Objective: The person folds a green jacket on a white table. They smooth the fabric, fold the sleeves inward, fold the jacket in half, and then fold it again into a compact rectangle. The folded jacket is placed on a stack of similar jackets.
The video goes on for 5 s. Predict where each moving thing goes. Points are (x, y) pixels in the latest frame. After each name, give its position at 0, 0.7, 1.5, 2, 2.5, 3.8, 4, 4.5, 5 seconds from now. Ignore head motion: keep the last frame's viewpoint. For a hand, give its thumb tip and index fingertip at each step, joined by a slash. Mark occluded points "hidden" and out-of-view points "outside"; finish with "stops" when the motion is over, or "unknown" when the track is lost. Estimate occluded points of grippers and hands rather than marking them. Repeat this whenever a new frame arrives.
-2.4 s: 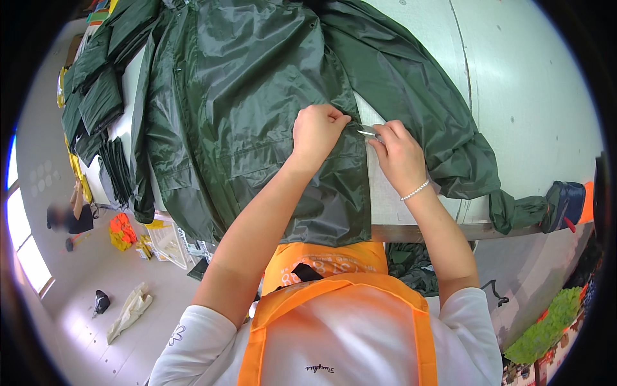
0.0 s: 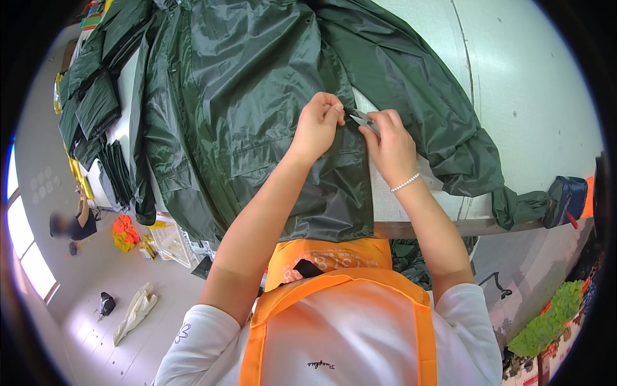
green rain jacket: (265, 108) (266, 108) (253, 118) (236, 151) (202, 280) (251, 123) (236, 142) (232, 129) (260, 113)
small pink thread snips: (362, 120) (358, 118) (490, 100) (533, 101) stops
left hand: (340, 107)/(340, 108) (341, 106)/(341, 107) (222, 239)/(219, 239) (231, 73)/(225, 62) (140, 351)/(127, 345) (191, 254)/(176, 247) (187, 197)/(160, 204) (134, 166)/(122, 172) (137, 68)/(134, 73)
right hand: (365, 127)/(372, 119) (361, 127)/(367, 121) (516, 73)/(527, 69) (251, 154)/(228, 123) (258, 140)/(258, 93) (117, 113)/(107, 102) (248, 119)/(236, 92) (325, 48)/(326, 23) outside/(436, 2)

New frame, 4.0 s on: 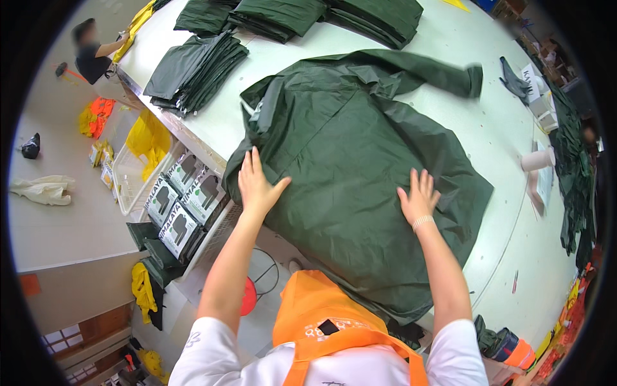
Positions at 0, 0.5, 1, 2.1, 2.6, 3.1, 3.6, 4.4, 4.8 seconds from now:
green rain jacket: (352, 183) (366, 175) (377, 182) (369, 160) (370, 161) (374, 179) stops
small pink thread snips: (515, 282) (515, 282) (515, 282) (515, 282) (515, 282) (515, 282) (503, 273) (297, 152) (310, 150)
left hand: (281, 179)/(248, 152) (246, 88)/(230, 75) (347, 44)/(337, 41) (309, 134)/(305, 103) (269, 165)/(263, 142) (255, 169)/(251, 150) (246, 187)/(241, 163) (289, 167)/(277, 130) (290, 170)/(277, 132)
right hand: (398, 187)/(412, 166) (467, 197)/(477, 187) (508, 203)/(509, 211) (410, 176)/(426, 158) (401, 205)/(414, 186) (494, 283)/(502, 278) (504, 284)/(507, 284) (299, 160)/(303, 155) (310, 154)/(313, 157)

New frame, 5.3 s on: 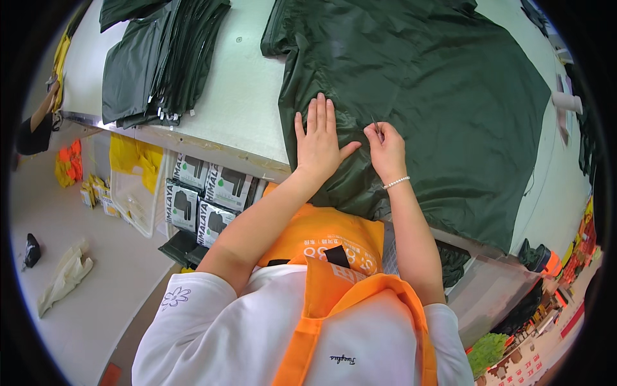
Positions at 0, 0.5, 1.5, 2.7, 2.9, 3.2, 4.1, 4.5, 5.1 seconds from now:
green rain jacket: (415, 111) (420, 118) (415, 120) (412, 110) (412, 110) (415, 95) (422, 108) (416, 124) (409, 107)
small pink thread snips: (377, 129) (381, 135) (364, 134) (388, 116) (386, 121) (386, 124) (513, 206) (518, 224) (522, 232)
left hand: (354, 143)/(334, 104) (357, 131)/(357, 125) (358, 113)/(355, 113) (258, 195)/(251, 196) (300, 144)/(295, 129) (314, 87)/(309, 68) (260, 105)/(239, 93) (275, 170)/(258, 171) (234, 175)/(247, 170)
right hand: (366, 128)/(371, 130) (370, 137)/(378, 130) (365, 143)/(371, 135) (375, 111)/(383, 106) (377, 106)/(365, 105) (381, 106)/(367, 105) (509, 200)/(512, 199) (515, 223)/(520, 222) (530, 246)/(526, 246)

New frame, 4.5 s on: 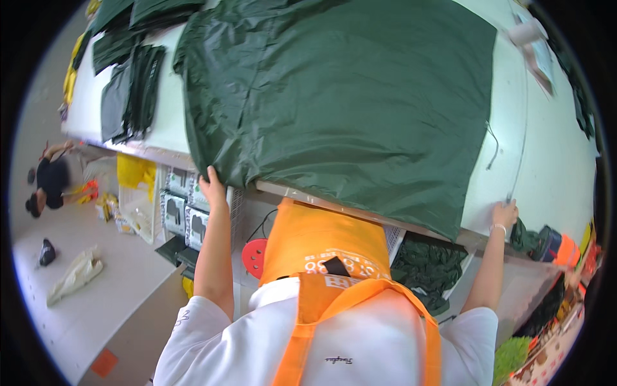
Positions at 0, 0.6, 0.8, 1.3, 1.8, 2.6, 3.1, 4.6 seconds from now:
green rain jacket: (337, 106) (332, 93) (341, 103) (348, 113) (345, 71) (334, 83) (342, 84) (351, 94)
left hand: (209, 167)/(205, 172) (174, 172)/(189, 169) (202, 179)/(214, 179) (180, 193)/(196, 186) (189, 84)/(194, 83) (207, 115)/(198, 115) (208, 115)/(200, 115) (328, 87)/(323, 52)
right hand: (502, 199)/(509, 198) (511, 217)/(506, 219) (476, 231)/(483, 225) (485, 239)/(487, 234) (517, 147)/(504, 144) (388, 158)/(388, 155) (345, 156)/(361, 173) (482, 122)/(492, 111)

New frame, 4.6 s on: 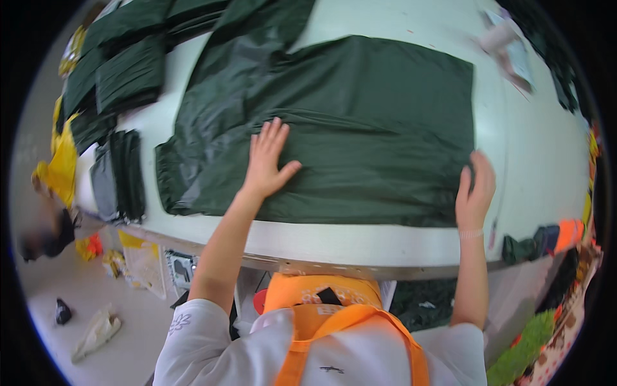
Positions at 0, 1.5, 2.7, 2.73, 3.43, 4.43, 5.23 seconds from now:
green rain jacket: (328, 145) (308, 186) (243, 212) (244, 211) (285, 223) (348, 203) (356, 205)
left hand: (299, 166)/(289, 130) (207, 222)/(195, 199) (209, 229)/(197, 216) (203, 227)/(190, 214) (169, 173)/(176, 169) (289, 204)/(273, 160) (239, 172)/(216, 153)
right hand: (459, 174)/(469, 159) (425, 234)/(421, 208) (416, 145)/(426, 144) (436, 177)/(442, 173) (539, 283)/(533, 272) (466, 225)/(462, 233) (437, 211)/(453, 192)

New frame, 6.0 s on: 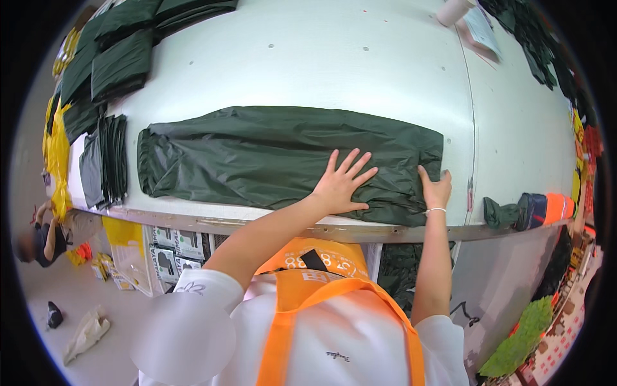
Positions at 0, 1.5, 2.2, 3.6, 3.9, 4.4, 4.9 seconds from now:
green rain jacket: (289, 159) (272, 156) (223, 149) (227, 153) (217, 162) (217, 161) (237, 140)
left hand: (368, 207)/(376, 169) (302, 148)/(305, 148) (255, 187)/(250, 125) (210, 149)/(224, 141) (168, 139)/(151, 133) (156, 201)/(161, 201) (224, 190)/(213, 171)
right hand: (419, 168)/(448, 172) (352, 119)/(361, 100) (273, 171)/(268, 140) (319, 160)/(329, 146) (323, 142)/(335, 103) (267, 158)/(252, 132) (263, 157)/(254, 131)

